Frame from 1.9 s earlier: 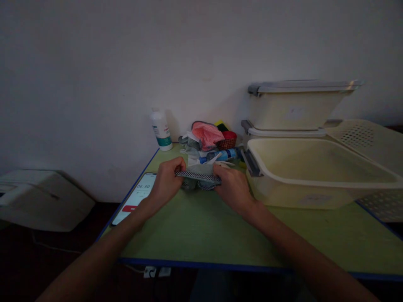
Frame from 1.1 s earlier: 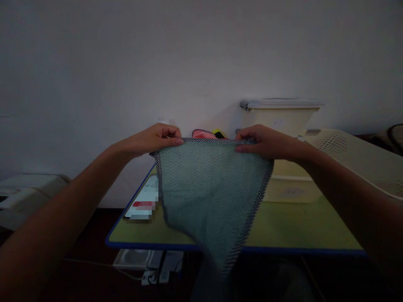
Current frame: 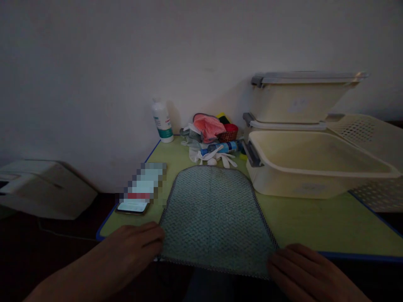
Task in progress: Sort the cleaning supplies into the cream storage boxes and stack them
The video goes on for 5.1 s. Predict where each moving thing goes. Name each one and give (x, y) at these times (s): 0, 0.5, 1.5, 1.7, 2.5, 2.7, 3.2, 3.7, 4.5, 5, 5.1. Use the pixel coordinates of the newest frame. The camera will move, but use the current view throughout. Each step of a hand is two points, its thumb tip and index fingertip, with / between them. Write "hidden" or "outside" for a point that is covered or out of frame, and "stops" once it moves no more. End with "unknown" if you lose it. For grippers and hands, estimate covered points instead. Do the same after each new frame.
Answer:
grey-green patterned cleaning cloth: (214, 218) (216, 225) (212, 207) (211, 208) (214, 207) (213, 208) (212, 209) (212, 208) (216, 208) (215, 209) (211, 209)
left hand: (149, 247)/(159, 258) (163, 224)/(169, 228) (181, 182)/(181, 185) (180, 183)/(181, 184) (206, 206)/(209, 189) (209, 213)/(211, 190) (203, 215)/(208, 191) (202, 215)/(206, 190) (201, 213)/(205, 191) (199, 195)/(201, 186) (196, 186)/(199, 184)
right hand: (295, 276)/(269, 281) (286, 240)/(273, 239) (254, 190)/(245, 180) (251, 187)/(244, 182) (230, 205)/(223, 190) (220, 211)/(220, 190) (221, 215)/(221, 191) (224, 216)/(223, 191) (254, 215)/(238, 208) (252, 212)/(241, 205) (252, 212)/(241, 205)

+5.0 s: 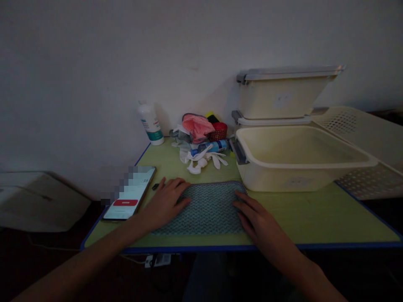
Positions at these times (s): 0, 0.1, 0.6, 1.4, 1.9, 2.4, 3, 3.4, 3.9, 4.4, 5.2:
grey-green patterned cleaning cloth: (205, 209) (201, 210) (199, 210) (199, 210) (199, 210) (199, 210) (199, 210) (200, 210) (193, 210) (202, 210) (207, 211)
left hand: (188, 196)/(191, 186) (186, 187)/(189, 185) (187, 186)/(185, 186) (185, 186)/(181, 187) (184, 187)/(184, 187) (184, 186)/(181, 187) (181, 185)/(179, 187) (184, 187)/(188, 184) (224, 218)/(224, 191) (188, 223)/(193, 196) (179, 234)/(188, 205)
right hand: (241, 209)/(231, 203) (242, 210)/(231, 203) (242, 210)/(231, 203) (242, 209)/(231, 203) (242, 210)/(230, 203) (242, 210)/(230, 204) (242, 211)/(231, 202) (242, 210)/(231, 199) (221, 204)/(222, 186) (217, 212)/(223, 186) (260, 223)/(239, 215)

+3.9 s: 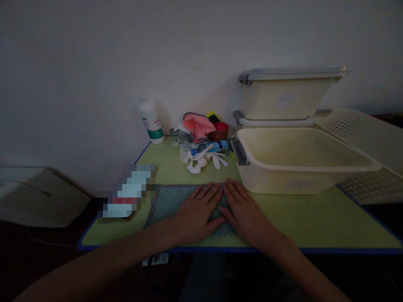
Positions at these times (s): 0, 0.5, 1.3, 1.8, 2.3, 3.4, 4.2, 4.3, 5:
grey-green patterned cleaning cloth: (192, 210) (201, 210) (205, 211) (207, 202) (215, 223) (203, 204) (204, 195) stops
left hand: (223, 219)/(224, 191) (186, 223)/(193, 195) (177, 234)/(187, 205) (155, 220)/(169, 209) (167, 191)/(169, 174) (194, 206)/(196, 190) (175, 215)/(185, 203) stops
right hand: (220, 205)/(221, 186) (216, 213)/(222, 186) (259, 225)/(238, 217) (265, 188)/(259, 187) (260, 197)/(263, 184) (211, 185)/(199, 178) (197, 212)/(194, 216) stops

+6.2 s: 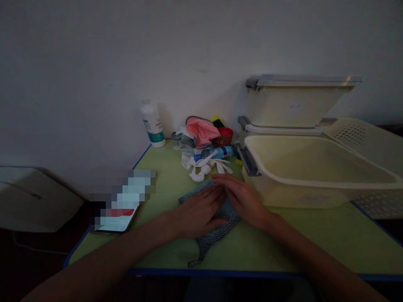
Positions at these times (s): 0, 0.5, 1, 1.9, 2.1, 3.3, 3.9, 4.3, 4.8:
grey-green patterned cleaning cloth: (215, 216) (215, 216) (214, 219) (217, 200) (216, 199) (217, 200) (218, 198) stops
left hand: (228, 224)/(228, 196) (227, 230)/(228, 196) (228, 228)/(222, 188) (227, 205)/(233, 197) (226, 222)/(229, 217) (216, 201)/(217, 202) (216, 196)/(213, 195) stops
right hand: (227, 187)/(211, 181) (231, 194)/(215, 185) (234, 250)/(224, 205) (241, 216)/(229, 214) (241, 223)/(231, 225) (231, 231)/(223, 229) (220, 228)/(218, 228) (218, 223)/(216, 227) (221, 216)/(216, 218)

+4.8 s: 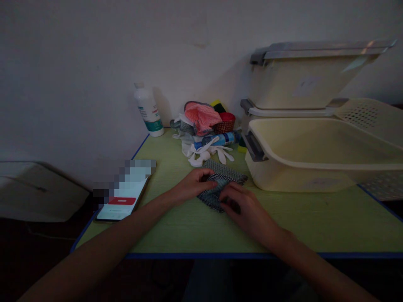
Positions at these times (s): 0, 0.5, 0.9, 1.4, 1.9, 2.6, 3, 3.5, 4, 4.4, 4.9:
grey-green patterned cleaning cloth: (220, 184) (221, 183) (219, 183) (220, 184) (221, 185) (226, 205) (229, 219) (228, 218) (226, 208) stops
left hand: (218, 184)/(214, 182) (222, 208)/(224, 195) (223, 206)/(222, 213) (224, 209)/(228, 207) (220, 208)/(227, 181) (234, 239)/(231, 200) (222, 259)/(236, 214) (212, 253)/(228, 230) (216, 207)/(206, 214) (212, 192)/(207, 197) (210, 194)/(205, 189)
right hand: (224, 203)/(219, 205) (224, 210)/(220, 211) (228, 209)/(228, 216) (234, 202)/(229, 207) (224, 213)/(223, 210) (241, 274)/(230, 223) (246, 255)/(234, 241) (252, 229)/(242, 227) (247, 202)/(252, 212) (247, 197)/(250, 202) (246, 197)/(246, 198)

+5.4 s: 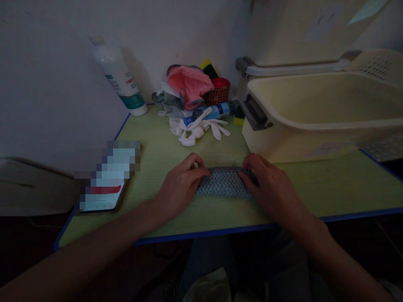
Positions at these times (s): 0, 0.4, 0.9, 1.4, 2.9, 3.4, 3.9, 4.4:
grey-green patterned cleaning cloth: (224, 182) (224, 182) (226, 182) (227, 182) (227, 185) hidden hidden (358, 43)
left hand: (202, 171)/(210, 176) (203, 173)/(212, 176) (230, 214)/(226, 174) (227, 227)/(227, 172) (202, 181)/(215, 176) unknown
right hand: (242, 172)/(243, 171) (245, 172)/(242, 173) (233, 196)/(226, 172) (238, 205)/(228, 175) (259, 186)/(238, 178) unknown

